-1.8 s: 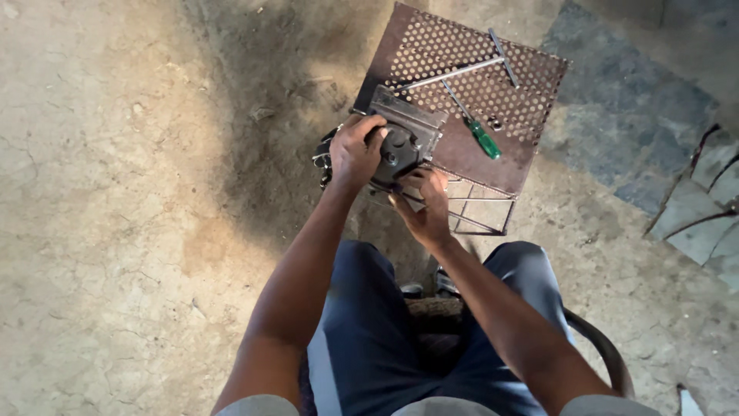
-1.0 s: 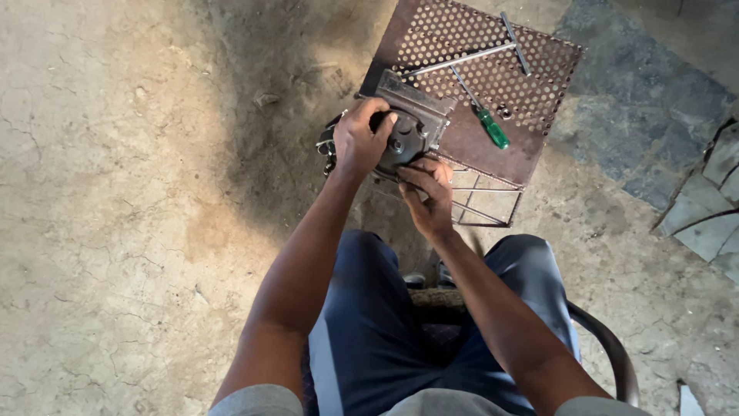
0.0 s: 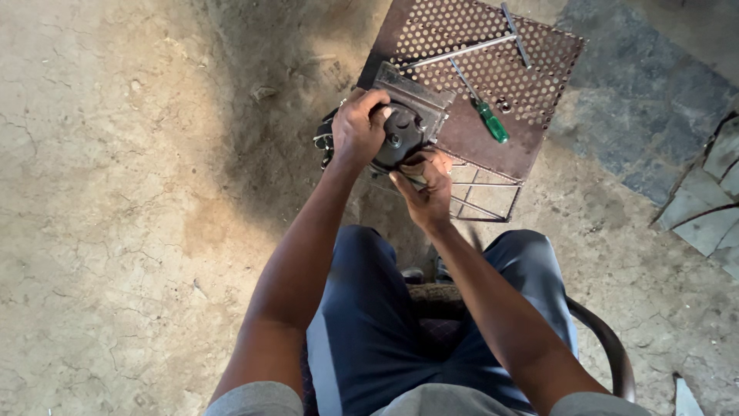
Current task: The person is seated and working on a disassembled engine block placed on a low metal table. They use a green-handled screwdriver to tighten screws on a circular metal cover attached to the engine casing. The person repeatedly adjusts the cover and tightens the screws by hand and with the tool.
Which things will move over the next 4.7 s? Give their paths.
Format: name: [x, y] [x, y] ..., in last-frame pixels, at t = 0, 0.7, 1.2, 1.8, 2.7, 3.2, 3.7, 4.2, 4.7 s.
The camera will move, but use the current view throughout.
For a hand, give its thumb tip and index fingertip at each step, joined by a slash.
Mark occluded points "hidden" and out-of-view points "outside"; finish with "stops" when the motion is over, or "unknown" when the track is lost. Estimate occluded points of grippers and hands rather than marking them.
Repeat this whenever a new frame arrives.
left hand: [387, 110]/[385, 99] [383, 109]/[387, 99] [384, 112]/[383, 101] [372, 153]/[366, 142] [375, 155]/[365, 144] [370, 155]/[371, 142] [374, 154]/[361, 144] [376, 155]/[365, 137] [372, 152]/[368, 141]
right hand: [392, 173]/[403, 172] [392, 171]/[406, 173] [395, 170]/[411, 169] [414, 155]/[420, 156] [421, 126]/[430, 109] [418, 120]/[427, 120] [425, 123]/[425, 114] [425, 125]/[429, 110] [419, 123]/[427, 119]

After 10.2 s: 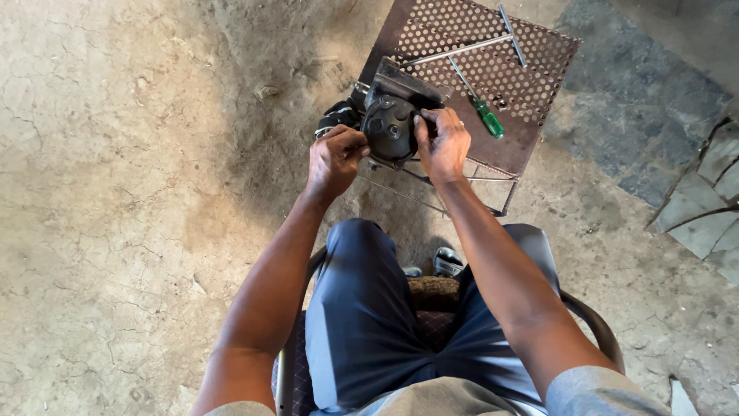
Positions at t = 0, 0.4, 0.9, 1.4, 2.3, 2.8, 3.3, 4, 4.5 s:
small dark metal nut: [499, 102] [499, 102] [499, 102] [511, 103] [398, 132] [392, 130] stops
left hand: [367, 150]/[366, 143] [366, 150]/[365, 143] [369, 149]/[366, 141] [370, 150]/[366, 142] [388, 148]/[385, 124] [386, 146]/[384, 123] [386, 146]/[385, 122] [393, 145]/[386, 121] [386, 140]/[389, 120]
right hand: [419, 118]/[426, 115] [420, 118]/[427, 117] [461, 122]/[454, 117] [505, 112]/[513, 94] [399, 142]/[400, 123] [394, 139]/[396, 120] [390, 141]/[398, 125] [407, 138]/[401, 129] [405, 141]/[403, 125]

